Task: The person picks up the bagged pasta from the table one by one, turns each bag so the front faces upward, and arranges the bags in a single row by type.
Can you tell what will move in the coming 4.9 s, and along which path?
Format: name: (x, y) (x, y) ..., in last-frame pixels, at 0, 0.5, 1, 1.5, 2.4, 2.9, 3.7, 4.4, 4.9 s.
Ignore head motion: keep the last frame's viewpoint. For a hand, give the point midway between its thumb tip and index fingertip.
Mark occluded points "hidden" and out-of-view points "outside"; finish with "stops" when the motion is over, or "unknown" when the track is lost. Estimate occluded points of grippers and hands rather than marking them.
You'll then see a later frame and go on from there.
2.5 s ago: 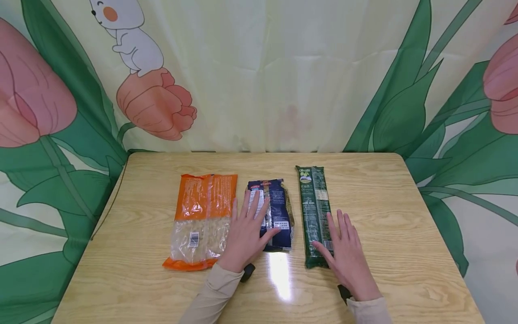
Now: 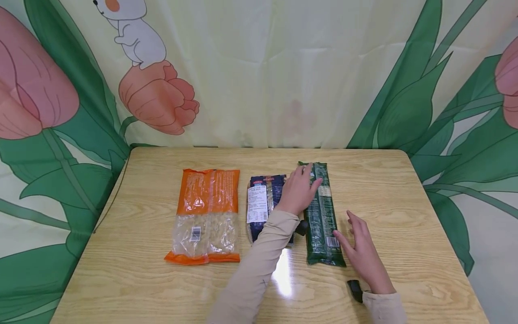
left hand: (319, 171) (317, 168) (315, 166) (312, 169) (312, 170) (311, 171) (314, 168) (316, 162) (319, 160)
right hand: (345, 222) (344, 220) (340, 225) (336, 231) (338, 231) (341, 232) (345, 231) (338, 226) (329, 229)

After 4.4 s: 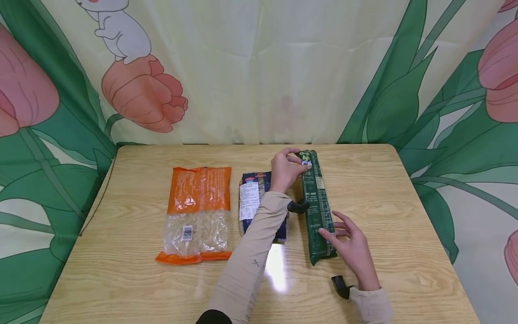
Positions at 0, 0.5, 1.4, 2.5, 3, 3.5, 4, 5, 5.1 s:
long green spaghetti bag: (316, 206) (317, 205) (320, 204) (318, 203) (320, 199) (317, 197) (316, 197) (317, 195) (318, 193)

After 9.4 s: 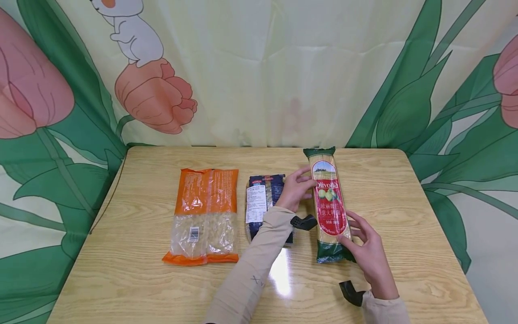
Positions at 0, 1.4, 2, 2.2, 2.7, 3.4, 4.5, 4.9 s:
left hand: (318, 175) (319, 178) (306, 170) (294, 168) (267, 168) (254, 178) stops
right hand: (345, 222) (346, 225) (327, 218) (318, 217) (303, 217) (291, 213) (288, 213) (287, 210)

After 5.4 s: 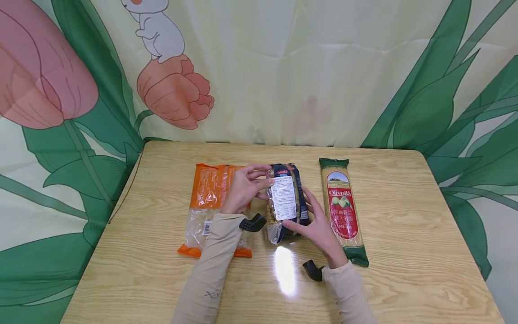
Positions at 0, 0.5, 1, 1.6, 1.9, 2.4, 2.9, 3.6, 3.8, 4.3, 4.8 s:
dark blue fusilli bag: (287, 202) (289, 202) (291, 202) (292, 202) (291, 201) (286, 196) (287, 197) (297, 199) (298, 199) (294, 199) (290, 200)
right hand: (297, 203) (299, 200) (303, 201) (306, 202) (306, 200) (308, 197) (295, 199) (315, 201) stops

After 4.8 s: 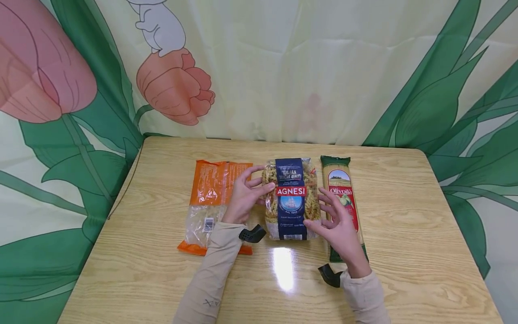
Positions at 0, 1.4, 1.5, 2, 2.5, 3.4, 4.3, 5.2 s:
left hand: (273, 176) (282, 171) (281, 171) (280, 172) (268, 172) (221, 172) (200, 176) (201, 178)
right hand: (316, 203) (311, 200) (312, 199) (311, 198) (305, 194) (260, 199) (238, 210) (245, 212)

